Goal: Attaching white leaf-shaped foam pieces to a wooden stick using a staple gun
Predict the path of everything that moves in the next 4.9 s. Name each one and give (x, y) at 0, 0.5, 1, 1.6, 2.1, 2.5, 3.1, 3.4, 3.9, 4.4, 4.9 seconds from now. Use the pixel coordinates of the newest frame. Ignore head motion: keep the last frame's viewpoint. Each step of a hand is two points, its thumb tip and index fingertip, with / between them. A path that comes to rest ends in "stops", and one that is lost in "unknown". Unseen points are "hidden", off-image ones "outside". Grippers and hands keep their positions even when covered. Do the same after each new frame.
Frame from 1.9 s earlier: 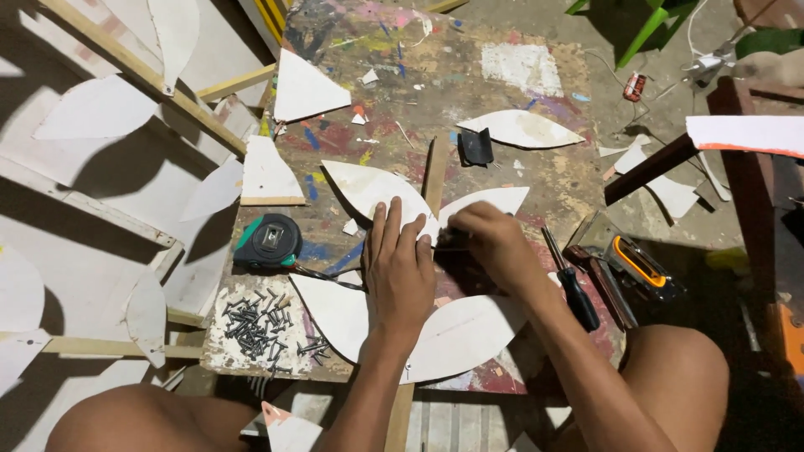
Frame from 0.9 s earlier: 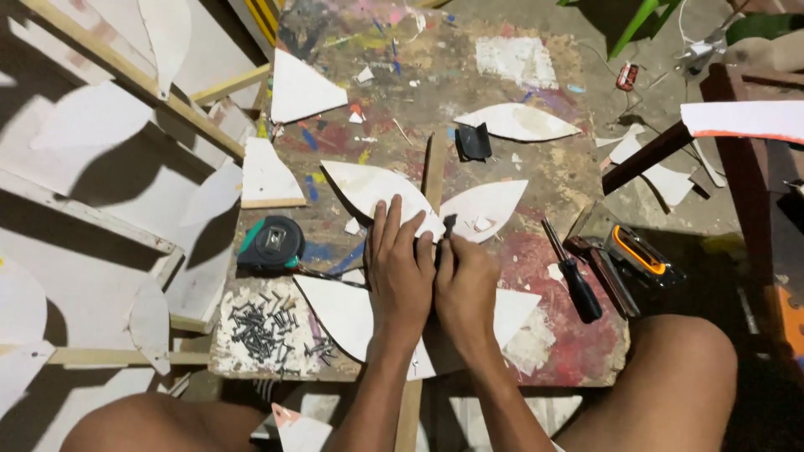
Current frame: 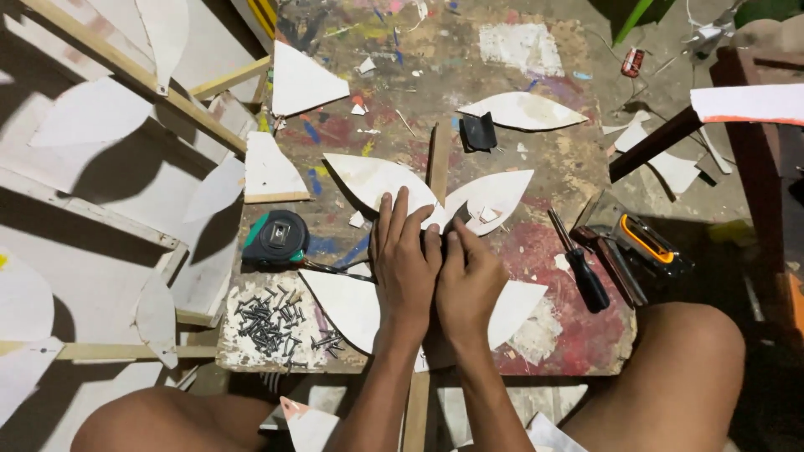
gray sandpaper piece: (457, 218) (451, 220) (453, 220) (459, 209) (460, 208) (470, 202) (473, 207) (469, 183) (456, 197) (462, 198) (553, 141)
right hand: (454, 237)/(454, 217) (451, 235)/(451, 215) (466, 215)/(466, 201) (462, 226)/(458, 219) (464, 228)/(455, 219) (452, 231)/(453, 217) (450, 231)/(452, 212) (454, 225)/(456, 202) (438, 246)/(437, 222) (442, 239)/(440, 216) (572, 166)/(611, 128)

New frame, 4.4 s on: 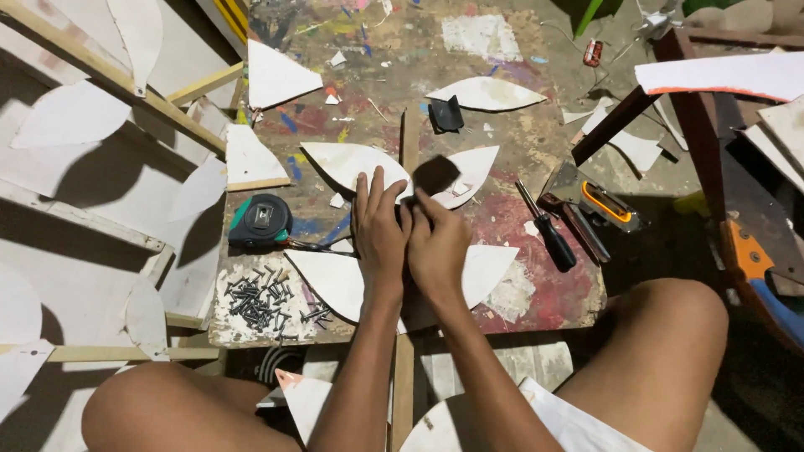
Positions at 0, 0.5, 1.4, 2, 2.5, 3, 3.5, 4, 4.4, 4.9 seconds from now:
gray sandpaper piece: (435, 176) (516, 116) (509, 122) stops
black-handled screwdriver: (545, 227) (545, 227) (545, 227) (545, 227) (542, 211) (537, 204) (536, 198) (535, 200) (540, 192) (552, 193)
left hand: (403, 207)/(403, 182) (421, 206)/(409, 187) (418, 236)/(403, 201) (306, 271)/(317, 250) (267, 285)/(270, 270) (256, 291)/(268, 262) (261, 279)/(269, 259) (264, 287)/(272, 273) (263, 288)/(275, 280) (336, 278)/(341, 263)
right hand: (416, 210)/(414, 189) (528, 133)/(561, 98) (585, 203)/(586, 199) (558, 222)/(571, 204) (558, 235)/(559, 212) (554, 228)/(555, 210) (552, 218)/(557, 200) (550, 220)/(555, 207) (556, 213)/(569, 193) (575, 189)/(577, 168)

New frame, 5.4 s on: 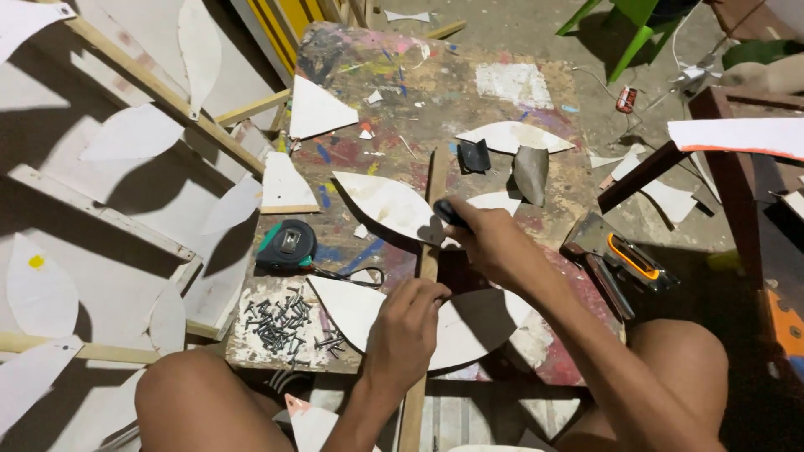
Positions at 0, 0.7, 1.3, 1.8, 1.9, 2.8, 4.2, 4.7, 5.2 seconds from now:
black-handled screwdriver: (447, 216) (435, 236) (518, 209) (524, 200) (506, 188) (475, 176) (452, 188) (449, 178) (457, 180)
left hand: (434, 304)/(447, 293) (431, 302)/(442, 288) (425, 220)/(434, 213) (434, 223)/(440, 215) (435, 222)/(439, 212) (427, 227)/(428, 210) (445, 226)/(435, 228) (436, 231)/(428, 233) (443, 227)/(441, 221)
right hand: (450, 229)/(446, 214) (445, 256)/(458, 236) (513, 219)/(509, 203) (527, 204)/(526, 190) (513, 192)/(514, 178) (481, 172)/(482, 163) (446, 163)/(492, 183) (465, 155)/(474, 142) (467, 171)/(457, 143)

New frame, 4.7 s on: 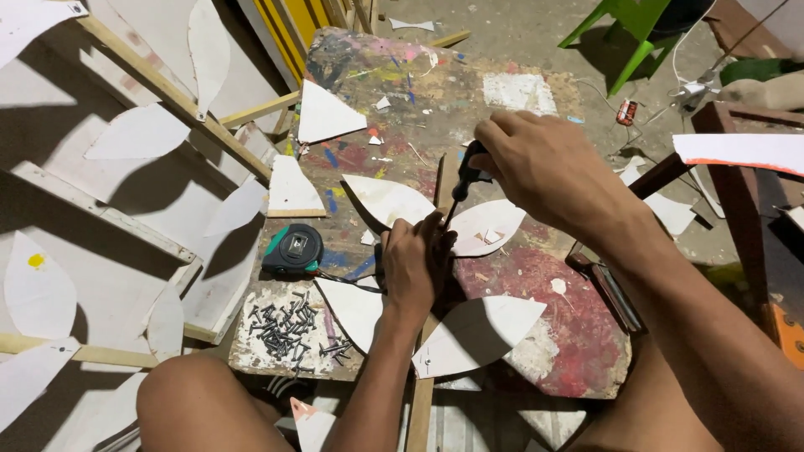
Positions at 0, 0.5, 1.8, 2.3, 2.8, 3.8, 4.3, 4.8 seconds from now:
black-handled screwdriver: (462, 187) (472, 189) (465, 190) (468, 192) (469, 193) (473, 194) (483, 202) (471, 192)
left hand: (445, 240)/(436, 241) (452, 235)/(450, 230) (450, 234)/(446, 235) (448, 229)/(450, 217) (425, 246)/(450, 221) (442, 229)/(451, 209) (449, 227)/(456, 227) (447, 234)/(451, 232)
right hand: (480, 165)/(489, 151) (483, 180)/(472, 152) (455, 169)/(496, 183) (463, 172)/(496, 175) (489, 179)/(466, 155) (459, 160)/(526, 189) (476, 186)/(470, 173) (500, 171)/(465, 148)

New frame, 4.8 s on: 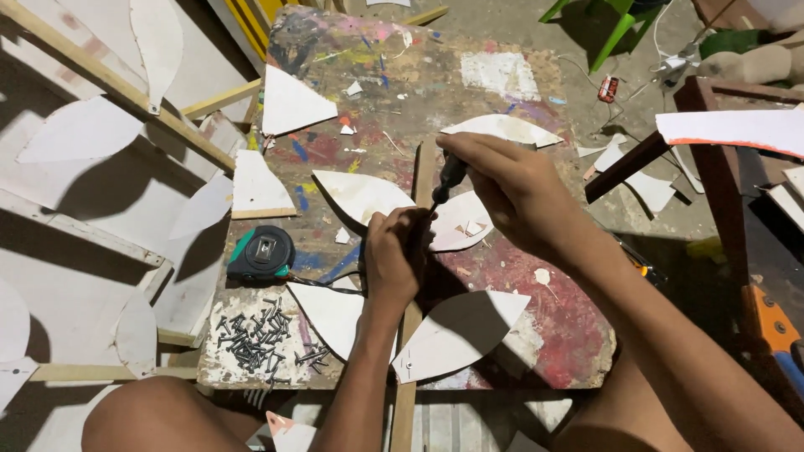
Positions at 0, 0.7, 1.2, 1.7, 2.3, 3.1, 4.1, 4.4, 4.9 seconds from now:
black-handled screwdriver: (443, 188) (419, 167) (445, 183) (450, 191) (437, 192) (449, 198) (467, 189) (459, 183) (462, 181)
left hand: (424, 229)/(429, 226) (422, 217)/(420, 222) (420, 220)/(432, 222) (437, 223)/(426, 221) (430, 227)/(422, 225) (441, 223)/(432, 217) (428, 224)/(434, 223) (442, 225)/(429, 209) (424, 216)/(436, 221)
right hand: (475, 164)/(435, 141) (418, 183)/(420, 143) (458, 161)/(443, 154) (453, 171)/(471, 169) (458, 169)/(458, 168) (438, 160)/(488, 194) (478, 164)/(507, 178) (449, 155)/(496, 192) (468, 170)/(431, 146)

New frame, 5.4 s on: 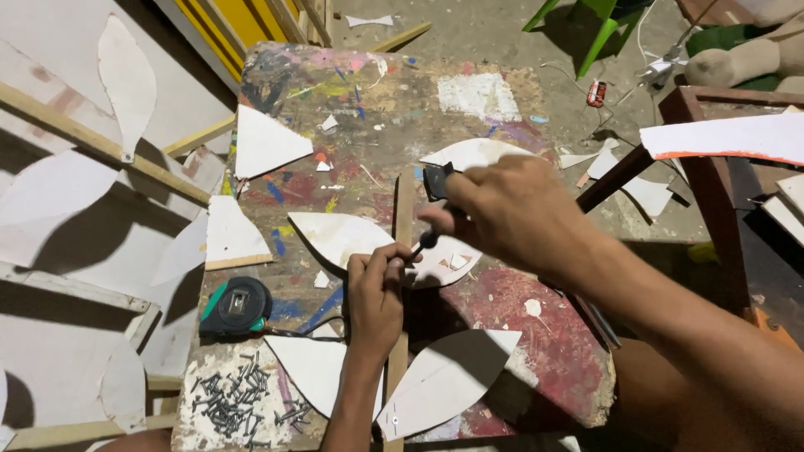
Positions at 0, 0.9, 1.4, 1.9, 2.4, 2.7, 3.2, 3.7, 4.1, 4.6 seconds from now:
black-handled screwdriver: (431, 235) (416, 217) (417, 226) (400, 225) (419, 223) (425, 230) (428, 231) (411, 226) (412, 229) (415, 234)
left hand: (394, 260)/(413, 253) (414, 269)/(409, 256) (420, 267)/(407, 253) (396, 266)/(407, 254) (412, 276)/(410, 256) (396, 281)/(409, 257) (402, 275)/(413, 244) (406, 265)/(411, 265) (409, 263)/(417, 249) (375, 262)/(382, 247)
right hand: (427, 217)/(476, 220) (416, 230)/(417, 198) (399, 229)/(449, 225) (408, 241)/(378, 198) (397, 218)/(471, 230) (428, 231)/(410, 194) (427, 229)/(448, 201) (400, 247)/(420, 186) (425, 225)/(419, 195) (389, 217)/(465, 228)

